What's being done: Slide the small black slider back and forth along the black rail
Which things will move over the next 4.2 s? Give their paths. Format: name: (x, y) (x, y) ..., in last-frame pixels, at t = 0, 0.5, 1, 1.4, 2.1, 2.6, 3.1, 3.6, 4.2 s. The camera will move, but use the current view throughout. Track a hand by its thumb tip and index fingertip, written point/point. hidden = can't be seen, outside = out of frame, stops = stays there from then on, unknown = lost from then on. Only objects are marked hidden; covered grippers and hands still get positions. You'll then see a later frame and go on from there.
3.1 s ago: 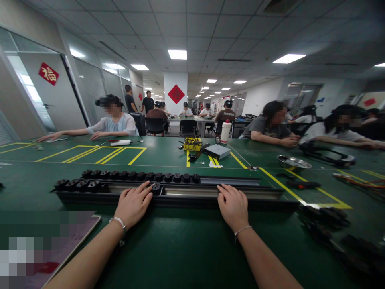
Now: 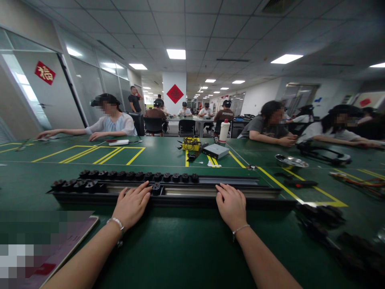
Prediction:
left hand: (149, 195)/(153, 190) (149, 195)/(153, 189) (150, 195)/(155, 188) (153, 197)/(154, 188) (156, 200)/(158, 187) (158, 199)/(158, 186) stops

